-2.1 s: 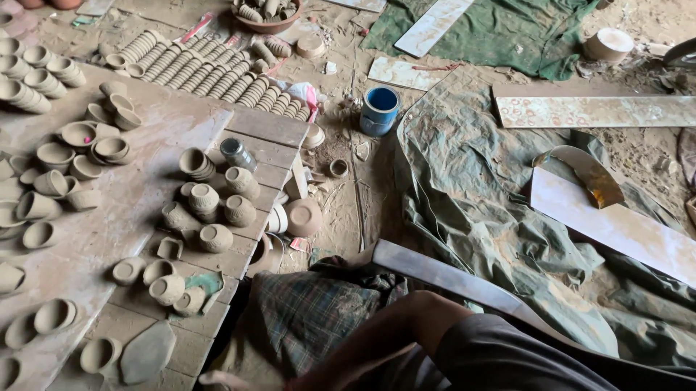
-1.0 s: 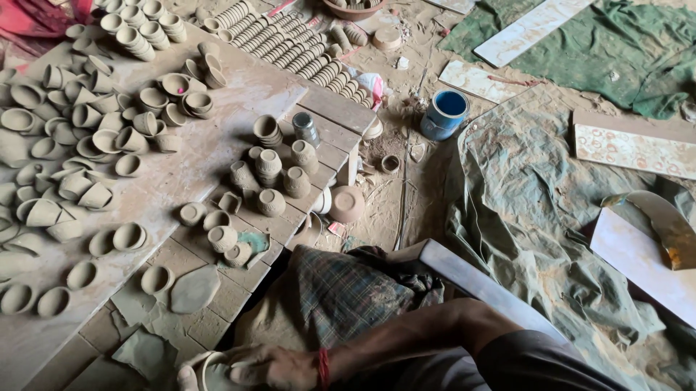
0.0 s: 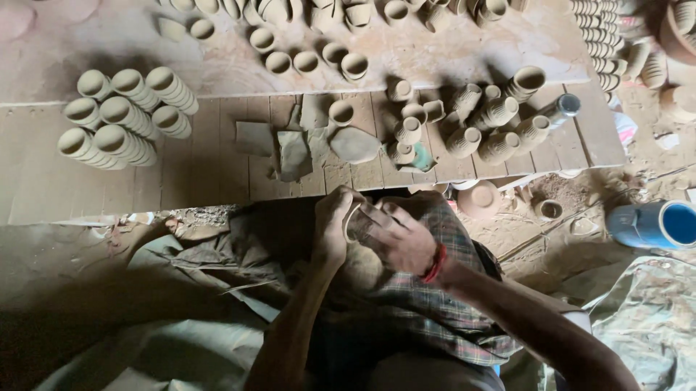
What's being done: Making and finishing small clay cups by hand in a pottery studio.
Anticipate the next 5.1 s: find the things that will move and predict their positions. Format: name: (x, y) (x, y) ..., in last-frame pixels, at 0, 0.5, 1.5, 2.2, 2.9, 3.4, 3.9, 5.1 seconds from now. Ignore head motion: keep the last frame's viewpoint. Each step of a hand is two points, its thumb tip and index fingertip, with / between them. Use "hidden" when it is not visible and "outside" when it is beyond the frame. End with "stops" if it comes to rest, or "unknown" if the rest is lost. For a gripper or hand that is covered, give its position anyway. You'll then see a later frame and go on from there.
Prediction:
small unfired clay cup: (352, 220) (344, 213) (340, 220) (340, 220) (332, 214) (322, 212) (254, 211) (329, 223)
small grey sandpaper piece: (360, 226) (348, 222) (344, 229) hidden hidden hidden (342, 210) (331, 227)
left hand: (344, 193)/(360, 203) (334, 193)/(349, 197) (325, 196)/(344, 203) (326, 195)/(345, 204) (322, 199)/(336, 198) (308, 196)/(324, 196) (248, 195)/(253, 199) (320, 195)/(334, 203)
right hand: (374, 237)/(358, 231) (358, 244)/(350, 247) (348, 256)/(334, 235) (343, 254)/(336, 235) (338, 246)/(334, 255) (336, 233)/(330, 231) (354, 219)/(340, 212) (346, 244)/(327, 232)

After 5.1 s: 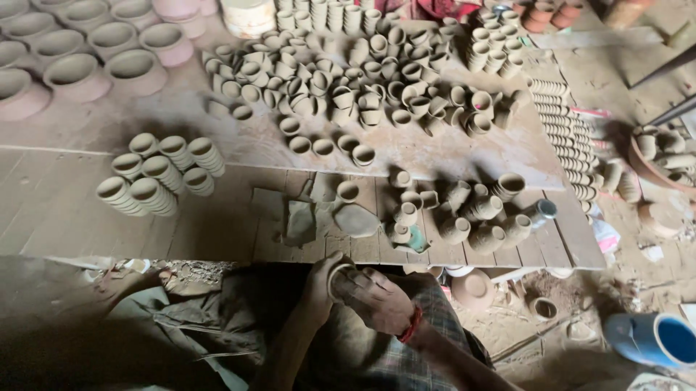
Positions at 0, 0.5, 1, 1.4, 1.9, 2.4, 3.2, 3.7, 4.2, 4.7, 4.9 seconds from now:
small unfired clay cup: (340, 281) (336, 264) (344, 276) (341, 264) (337, 248) (347, 258) stops
small grey sandpaper piece: (343, 286) (350, 275) (360, 277) (369, 278) (395, 240) (349, 265) (362, 270) (393, 241) (360, 266) (359, 265) (363, 270)
left hand: (334, 254)/(346, 262) (336, 253)/(343, 258) (339, 254)/(348, 263) (326, 259)/(317, 254) (323, 222)/(338, 224) (339, 234)/(352, 241) (342, 240)/(355, 243) (336, 229)/(350, 231) (345, 236)/(354, 238) stops
right hand: (356, 304)/(340, 290) (351, 294)/(349, 308) (350, 308)/(336, 292) (390, 271)/(369, 276) (400, 269)/(389, 242) (359, 289)/(347, 275) (370, 269)/(358, 270) (402, 263)/(393, 242) (359, 281)/(350, 269) (365, 288)/(353, 278) (368, 291)/(371, 306)

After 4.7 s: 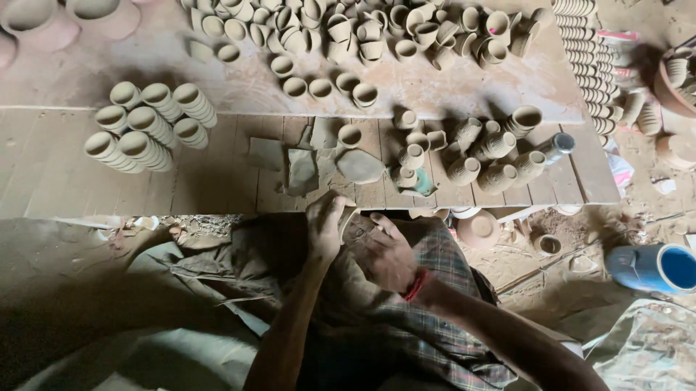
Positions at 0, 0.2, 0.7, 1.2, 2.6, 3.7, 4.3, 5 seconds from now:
small unfired clay cup: (346, 222) (346, 221) (347, 223) (350, 225) (351, 238) (350, 232) (353, 237) (344, 232)
small grey sandpaper piece: (355, 229) (360, 233) hidden hidden hidden hidden (363, 253) (381, 229)
left hand: (338, 200)/(351, 206) (334, 201)/(350, 204) (338, 202)/(351, 209) (343, 204)/(358, 213) (341, 212)/(353, 220) (341, 211)/(353, 218) (350, 217)/(355, 223) (331, 206)/(345, 216)
right hand: (361, 252)/(349, 242) (365, 254)/(368, 269) (354, 249)/(351, 241) (357, 258)/(355, 250) (357, 264)/(349, 246) (352, 260)/(354, 263) (371, 250)/(356, 252) (398, 244)/(379, 242)

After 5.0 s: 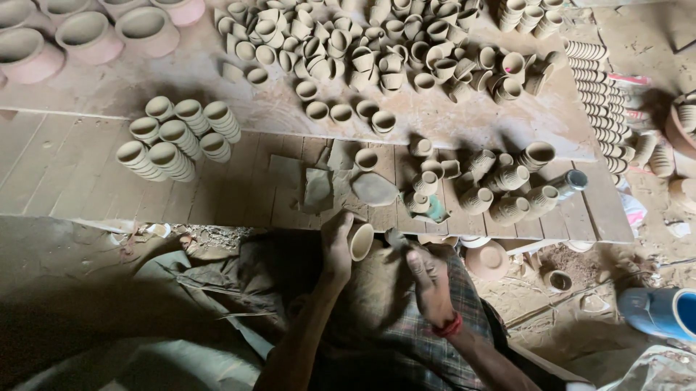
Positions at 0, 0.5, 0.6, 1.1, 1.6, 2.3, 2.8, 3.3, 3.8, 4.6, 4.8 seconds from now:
small unfired clay cup: (360, 241) (367, 242) (366, 244) (366, 241) (343, 225) (362, 237) (353, 233) (351, 235) (308, 219) (317, 203) (339, 200)
small grey sandpaper piece: (396, 240) hidden hidden hidden (417, 235) (367, 237) (366, 242) (365, 248) (349, 237) (372, 226) (410, 239)
left hand: (348, 215)/(361, 225) (361, 221)/(374, 230) (362, 222)/(373, 230) (361, 218)/(373, 227) (329, 201)/(340, 206) (350, 208)/(363, 217) (345, 209)/(359, 216) (346, 218)/(354, 222) (310, 203)/(312, 209) (309, 183)/(319, 191) (322, 173)/(338, 179)
right hand: (413, 255)/(394, 253) (371, 273)/(364, 263) (372, 267)/(369, 266) (365, 273)/(365, 264) (439, 241)/(419, 242) (382, 250)/(366, 240) (372, 255)/(357, 242) (365, 256)/(355, 250) (367, 241)/(356, 239) (390, 232)/(370, 227) (423, 243)/(401, 233)

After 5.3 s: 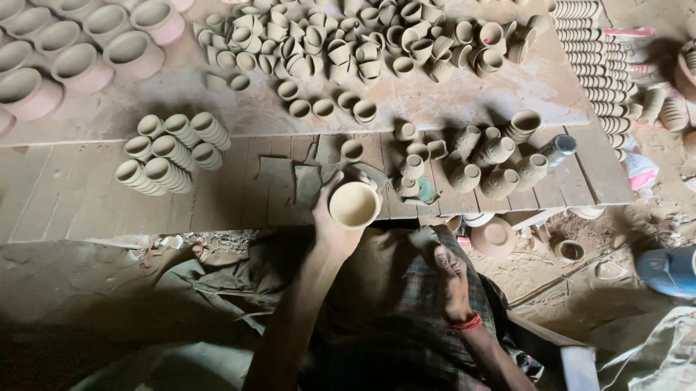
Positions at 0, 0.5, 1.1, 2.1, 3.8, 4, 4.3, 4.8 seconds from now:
small unfired clay cup: (353, 204) (359, 208) (370, 212) (362, 217) (346, 226) (341, 229) (343, 237) (346, 237)
small grey sandpaper piece: (425, 241) (431, 224) hidden hidden hidden hidden hidden (473, 259)
left hand: (335, 177)/(358, 181) (341, 180)/(363, 185) (351, 188)/(375, 193) (357, 201)/(368, 210) (323, 217)/(340, 210) (318, 222)/(333, 212) (319, 228)/(338, 222) (326, 226)/(342, 218)
right hand: (439, 250)/(425, 239) (441, 239)/(427, 226) (368, 250)/(361, 234) (378, 252)/(371, 229) unknown

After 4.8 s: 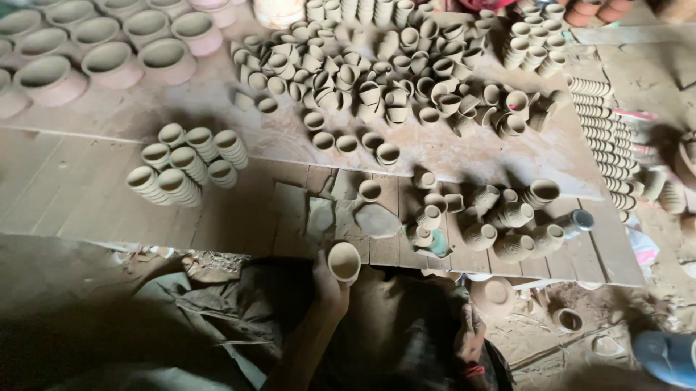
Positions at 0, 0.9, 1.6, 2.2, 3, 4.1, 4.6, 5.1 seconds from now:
small grey sandpaper piece: (465, 295) (463, 298) (461, 298) (459, 300) (455, 287) stops
right hand: (472, 331)/(475, 314) (471, 328)/(468, 309) (468, 332)/(471, 307) (467, 332)/(467, 306) (464, 326)/(469, 302) (465, 325)/(471, 300) (461, 314)/(463, 294) (461, 320)/(458, 292)

